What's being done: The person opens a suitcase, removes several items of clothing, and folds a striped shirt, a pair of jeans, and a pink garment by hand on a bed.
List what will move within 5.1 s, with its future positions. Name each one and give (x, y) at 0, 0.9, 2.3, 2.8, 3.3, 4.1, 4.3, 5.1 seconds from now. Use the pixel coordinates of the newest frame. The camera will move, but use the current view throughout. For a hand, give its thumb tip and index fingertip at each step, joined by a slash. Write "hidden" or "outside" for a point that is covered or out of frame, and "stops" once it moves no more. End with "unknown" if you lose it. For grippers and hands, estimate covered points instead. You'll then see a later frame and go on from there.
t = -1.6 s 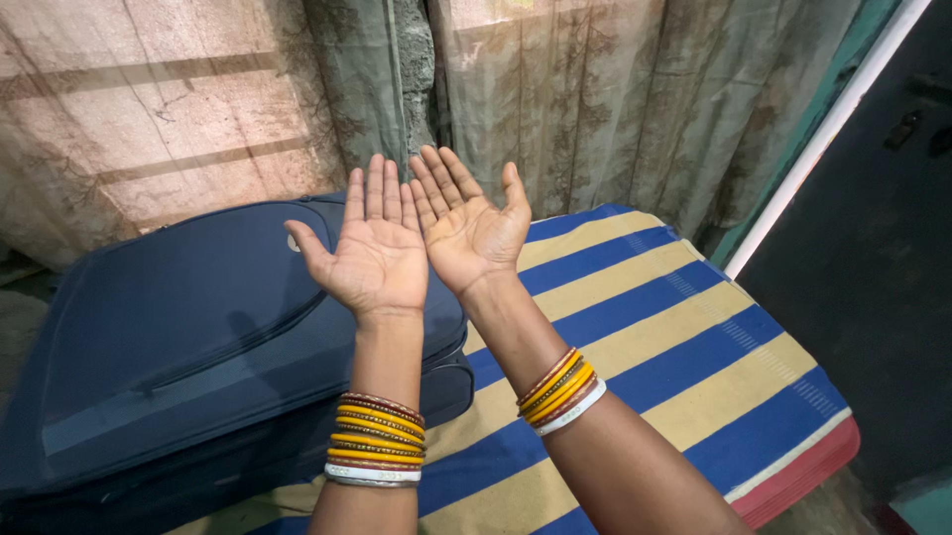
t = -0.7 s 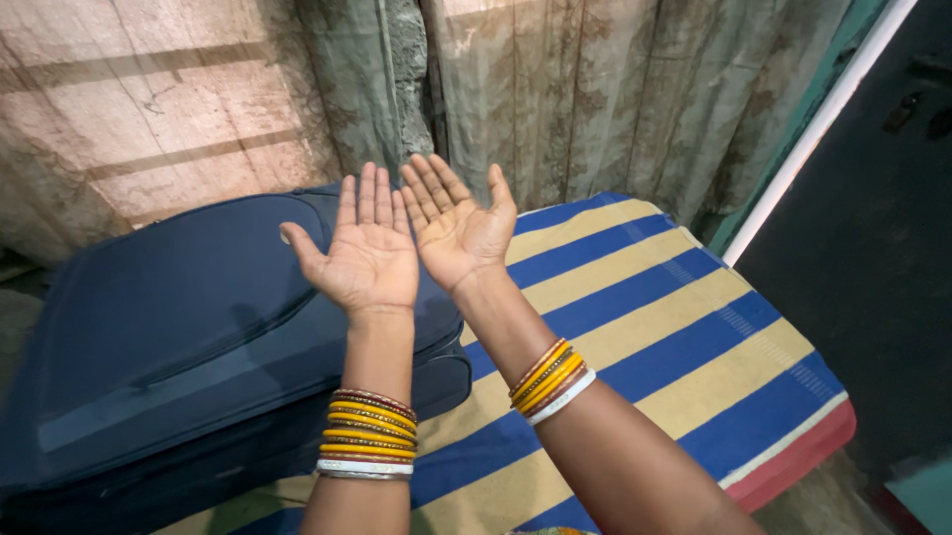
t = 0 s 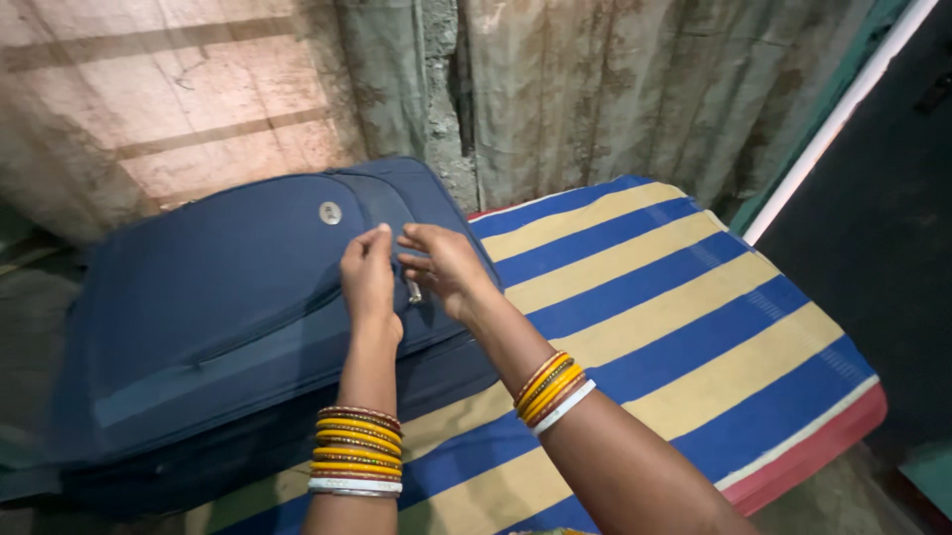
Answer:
navy blue suitcase: (260, 305) (248, 291) (191, 186) (242, 137) stops
green and white striped shirt: hidden hidden (360, 232) (360, 232) (361, 231) (356, 207) (345, 194) (623, 241)
left hand: (383, 229)/(388, 232) (392, 375)/(392, 273) (290, 115)/(195, 21) (312, 164)/(263, 95) (341, 232)/(309, 200) (366, 234)/(358, 209) (380, 205)/(344, 168) (565, 167)/(559, 143)
right hand: (413, 229)/(403, 231) (411, 370)/(381, 263) (299, 117)/outside (320, 144)/(321, 64) (351, 243)/(361, 220) (367, 234)/(378, 224) (398, 188)/(409, 181) (635, 78)/(621, 99)

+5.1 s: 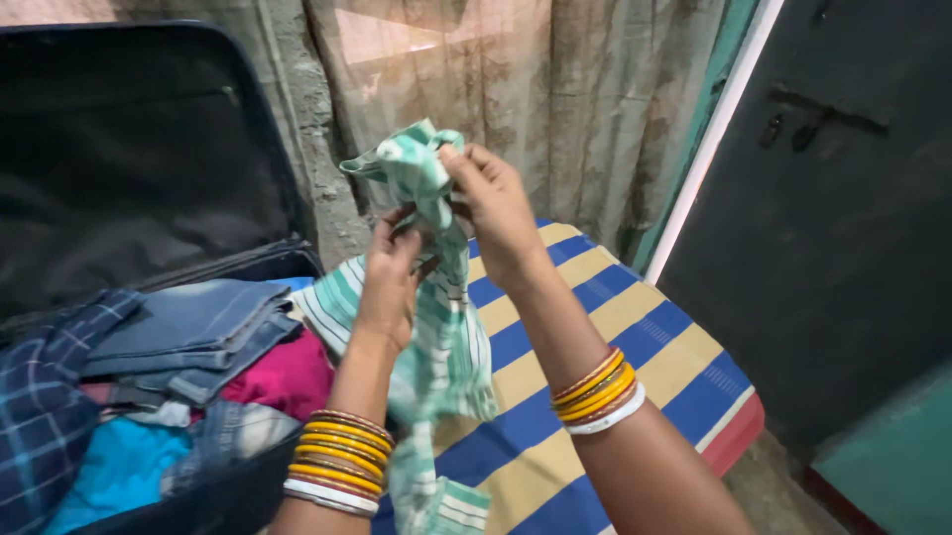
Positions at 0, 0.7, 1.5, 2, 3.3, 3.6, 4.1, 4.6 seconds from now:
green and white striped shirt: (431, 305) (519, 311) (464, 374) (479, 298) (476, 334) (452, 352) (468, 338) (506, 336)
left hand: (415, 230)/(415, 207) (449, 274)/(445, 276) (407, 258)/(412, 252) (361, 295)/(355, 295) (393, 245)/(377, 230) (361, 273)/(372, 260) (349, 268)/(365, 262) (417, 268)/(417, 258)
right hand: (447, 154)/(440, 171) (467, 203)/(463, 177) (423, 287)/(418, 246) (493, 159)/(510, 157) (431, 206)/(445, 191) (399, 302)/(422, 220) (442, 251)/(438, 230) (436, 290)/(432, 248)

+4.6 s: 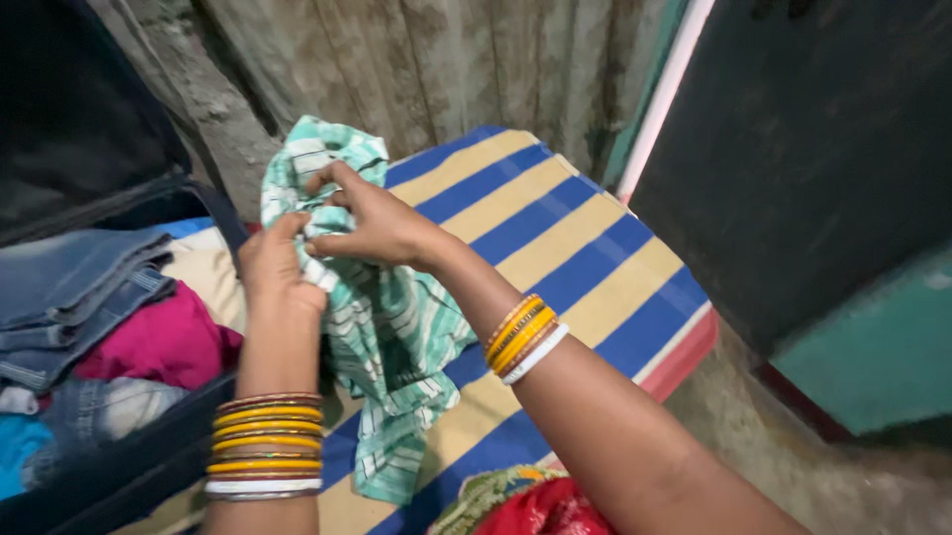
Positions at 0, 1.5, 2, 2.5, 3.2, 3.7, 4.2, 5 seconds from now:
green and white striped shirt: (379, 305) (371, 302) (396, 293) (417, 277) (377, 257) (378, 247) (359, 207) (395, 263)
left hand: (305, 211)/(308, 197) (282, 227)/(283, 220) (338, 177)/(357, 180) (340, 142)/(318, 137) (300, 89)/(267, 83) (298, 67)/(262, 48) (179, 156)/(141, 124) (364, 149)/(347, 145)
right hand: (311, 244)/(306, 187) (371, 177)/(369, 156) (350, 176)/(355, 151) (380, 142)/(369, 114) (413, 178)/(392, 175) (425, 282)/(428, 270) (431, 101)/(451, 83) (417, 183)/(409, 159)

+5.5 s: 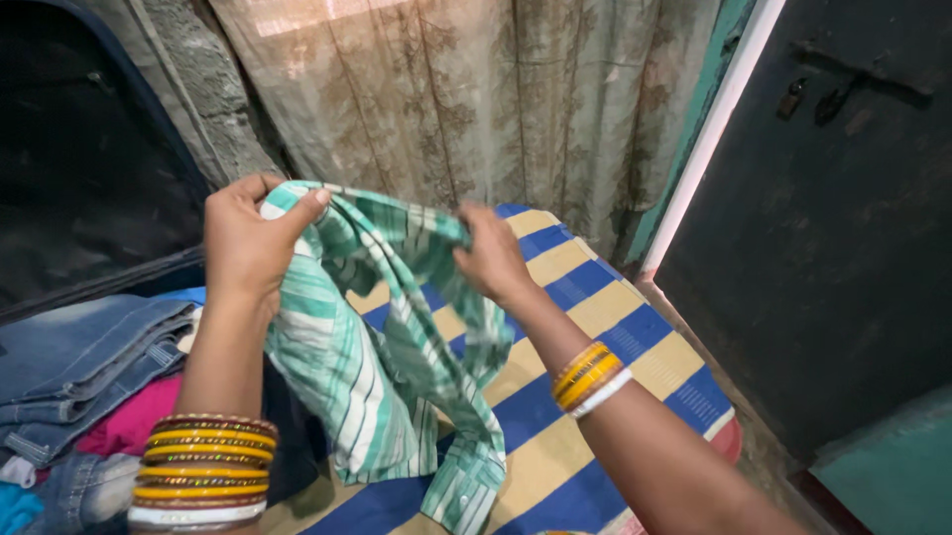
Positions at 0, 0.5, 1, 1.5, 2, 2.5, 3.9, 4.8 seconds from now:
green and white striped shirt: (387, 334) (388, 338) (376, 326) (346, 336) (394, 341) (366, 351) (358, 280) (375, 315)
left hand: (328, 199)/(312, 199) (324, 170)/(302, 176) (283, 154)/(256, 162) (336, 210)/(302, 194) (376, 329)/(368, 316) (351, 257)/(361, 279) (336, 311)/(347, 260) (301, 294)/(312, 246)
right hand: (450, 270)/(443, 237) (393, 306)/(398, 286) (435, 340)/(436, 325) (425, 271)/(431, 202) (427, 240)/(422, 233) (416, 241)/(425, 217) (354, 134)/(312, 146) (385, 183)/(366, 193)

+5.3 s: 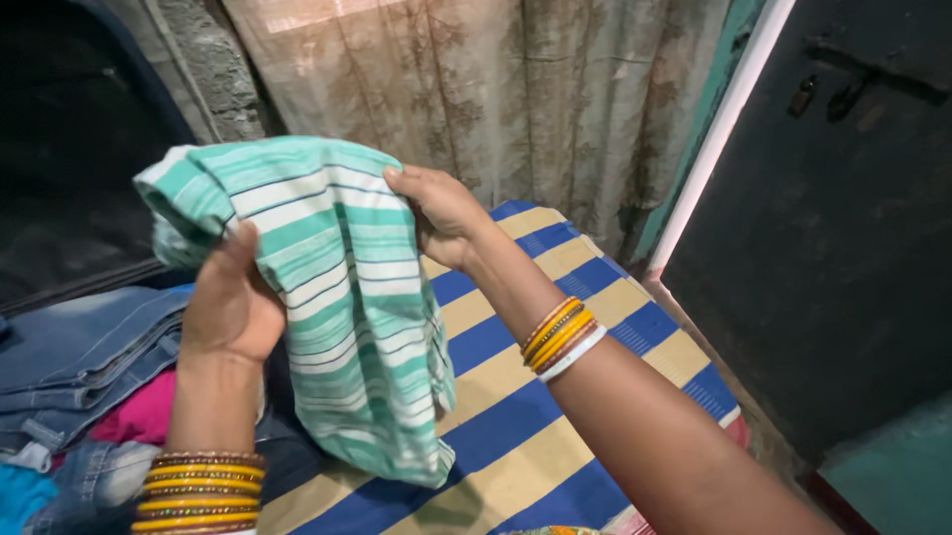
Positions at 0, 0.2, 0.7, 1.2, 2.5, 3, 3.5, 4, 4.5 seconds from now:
green and white striped shirt: (350, 297) (357, 312) (340, 289) (373, 326) (386, 320) (406, 351) (378, 319) (372, 331) (398, 324)
left hand: (240, 211)/(257, 185) (299, 217)/(294, 185) (177, 191)/(241, 176) (237, 215)/(284, 208) (298, 199)/(325, 195) (291, 272)/(300, 239) (294, 254)/(313, 238) (256, 240)/(279, 219) (314, 268)/(331, 259)
right hand: (386, 172)/(365, 179) (383, 168)/(360, 177) (398, 118)/(374, 120) (376, 182)/(368, 195) (359, 283)/(320, 170) (355, 282)/(338, 243) (360, 182)/(361, 134) (384, 219)/(382, 219) (396, 196)/(395, 205)

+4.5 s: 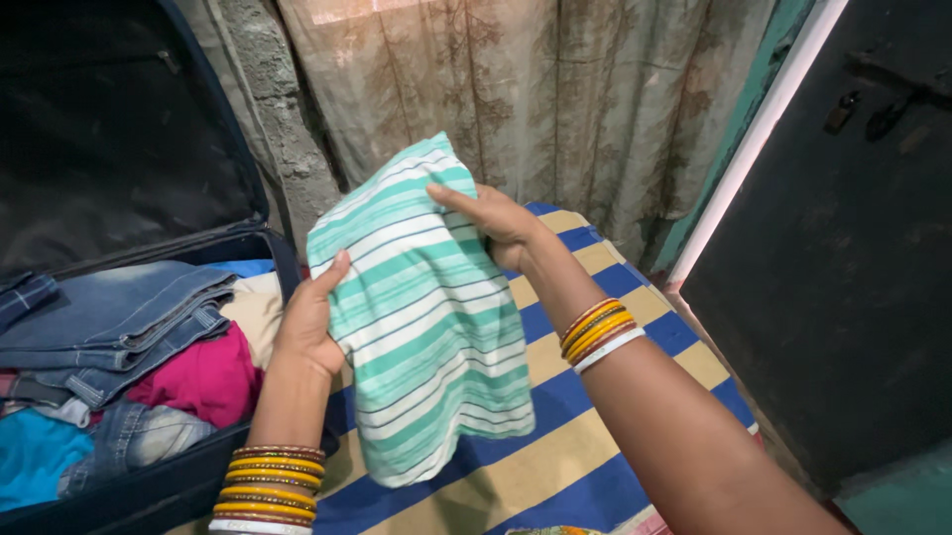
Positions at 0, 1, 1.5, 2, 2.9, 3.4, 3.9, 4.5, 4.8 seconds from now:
green and white striped shirt: (424, 312) (408, 355) (429, 302) (338, 327) (417, 365) (402, 351) (402, 334) (436, 346) (396, 304)
left hand: (347, 251)/(362, 244) (357, 258)/(368, 259) (406, 329)/(416, 335) (329, 296)/(363, 273) (371, 344)/(372, 333) (324, 329)/(357, 308) (340, 344)/(360, 314) (359, 321)/(380, 312) (310, 319)/(330, 301)
right hand: (432, 185)/(427, 196) (411, 324)/(372, 256) (433, 279)/(415, 244) (428, 325)/(388, 290) (432, 327)/(403, 289) (415, 368)/(338, 339) (414, 264)/(433, 220) (419, 283)/(414, 253) (444, 220)/(456, 214)

